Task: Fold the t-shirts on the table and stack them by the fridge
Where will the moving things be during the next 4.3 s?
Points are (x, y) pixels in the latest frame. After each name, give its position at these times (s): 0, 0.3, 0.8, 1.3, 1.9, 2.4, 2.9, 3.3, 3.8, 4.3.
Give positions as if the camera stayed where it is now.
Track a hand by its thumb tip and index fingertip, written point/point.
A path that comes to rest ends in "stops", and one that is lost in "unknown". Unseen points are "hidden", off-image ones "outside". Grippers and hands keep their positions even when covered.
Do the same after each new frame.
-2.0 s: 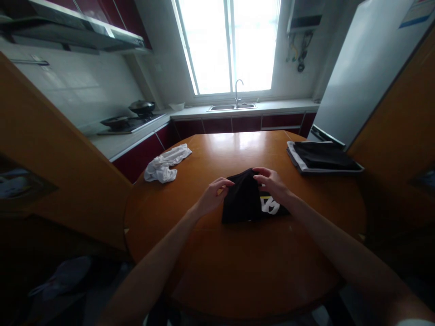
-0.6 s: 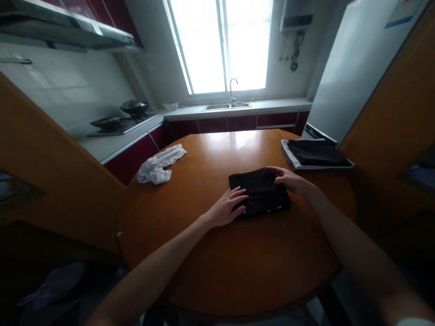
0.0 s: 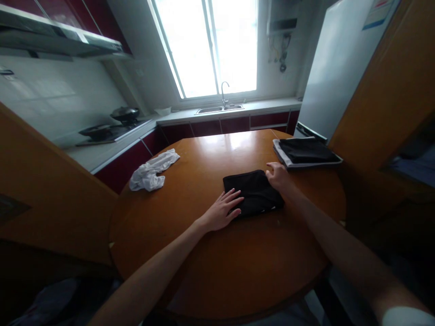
left hand: (241, 210)/(245, 198) (236, 201)/(241, 191) (246, 190)/(246, 179) (249, 190)/(246, 177) (254, 197)/(252, 182) (255, 197)/(251, 182) (255, 197)/(251, 181) (253, 196)/(252, 182) (241, 186)/(235, 176) (253, 198)/(249, 185)
right hand: (264, 173)/(262, 165) (250, 183)/(252, 173) (251, 183)/(252, 172) (271, 164)/(271, 158) (266, 169)/(266, 172) (260, 174)/(262, 166) (265, 172)/(264, 164) (254, 175)/(251, 167) (252, 178)/(256, 169) (255, 176)/(257, 167)

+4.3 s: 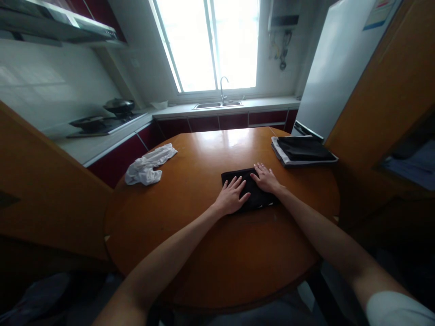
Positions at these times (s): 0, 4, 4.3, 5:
black t-shirt with white lettering: (249, 190) (304, 146) (302, 148) (297, 146)
left hand: (250, 194)/(247, 181) (292, 145)/(288, 138) (294, 142)/(292, 136) (304, 154)/(301, 145)
right hand: (253, 173)/(255, 164) (315, 138)/(315, 136) (301, 133)/(302, 129) (307, 142)/(310, 140)

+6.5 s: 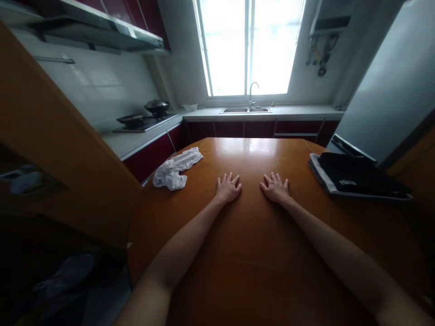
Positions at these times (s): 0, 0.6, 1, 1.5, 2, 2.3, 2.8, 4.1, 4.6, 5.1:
white t-shirt: (175, 168) (175, 168) (182, 166) (214, 166) (218, 169) (218, 172) (221, 175) (238, 180) (239, 209) (240, 178)
left hand: (241, 185)/(239, 176) (196, 172)/(194, 167) (189, 177)/(186, 172) (231, 185)/(235, 181) (219, 178)/(218, 165) (222, 180)/(222, 176) (227, 183)/(226, 180) (221, 183)/(225, 177) (221, 211)/(217, 209) (217, 147)/(218, 133)

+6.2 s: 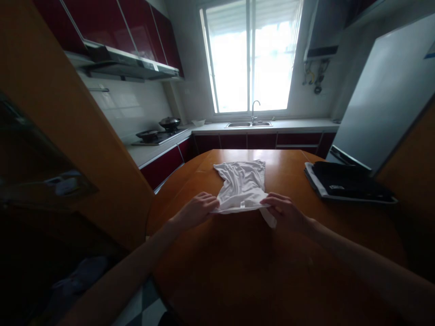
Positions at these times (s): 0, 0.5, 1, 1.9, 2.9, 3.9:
white t-shirt: (241, 186) (242, 219) (245, 214) (249, 214) (249, 222) (246, 209)
left hand: (220, 212)/(216, 213) (209, 236)/(209, 236) (225, 225)/(229, 219) (206, 234)/(212, 222) (213, 173)/(211, 170) (216, 155)/(214, 155)
right hand: (268, 207)/(259, 206) (281, 241)/(275, 242) (288, 216)/(289, 217) (307, 247)/(296, 241) (267, 169)/(271, 170) (273, 153)/(275, 153)

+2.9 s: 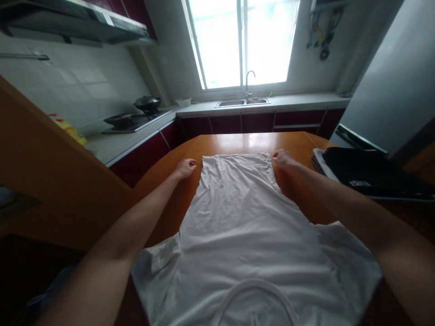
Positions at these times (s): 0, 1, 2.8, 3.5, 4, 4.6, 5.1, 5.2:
white t-shirt: (246, 226) (242, 213) (249, 210) (248, 205) (248, 195) (247, 199) (249, 203) (250, 202)
left hand: (200, 168)/(197, 164) (202, 145)/(199, 145) (211, 146)/(209, 144) (226, 151)/(222, 147) (242, 213)/(249, 192) (234, 289)/(251, 254) (208, 236)/(217, 219) (193, 219)/(198, 204)
right hand: (267, 161)/(272, 162) (274, 139)/(277, 139) unknown

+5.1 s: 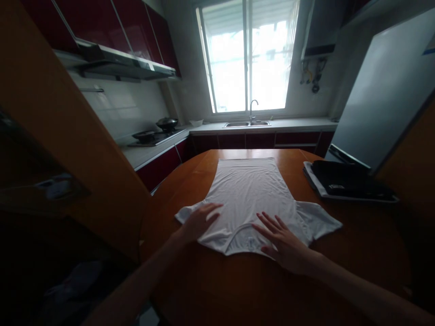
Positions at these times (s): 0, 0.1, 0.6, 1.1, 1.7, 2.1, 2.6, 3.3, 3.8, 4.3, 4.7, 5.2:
left hand: (219, 216)/(225, 206) (207, 207)/(210, 197) (194, 212)/(195, 209) (194, 200)/(192, 198) (184, 209)/(180, 211) (171, 214)/(170, 216) (169, 217)/(170, 219) (172, 216)/(171, 221) (169, 218)/(171, 216) (196, 240)/(200, 237) (223, 249)/(228, 247) (236, 247)/(239, 243)
right hand: (260, 249)/(250, 226) (251, 238)/(243, 221) (239, 216)/(236, 210) (240, 217)/(238, 213) (242, 217)/(238, 212) (236, 213)/(234, 206) (197, 200)/(193, 201) (190, 204)/(185, 203) (194, 196)/(191, 195) (283, 236)/(279, 237) (282, 254)/(278, 257) (304, 213)/(302, 215)

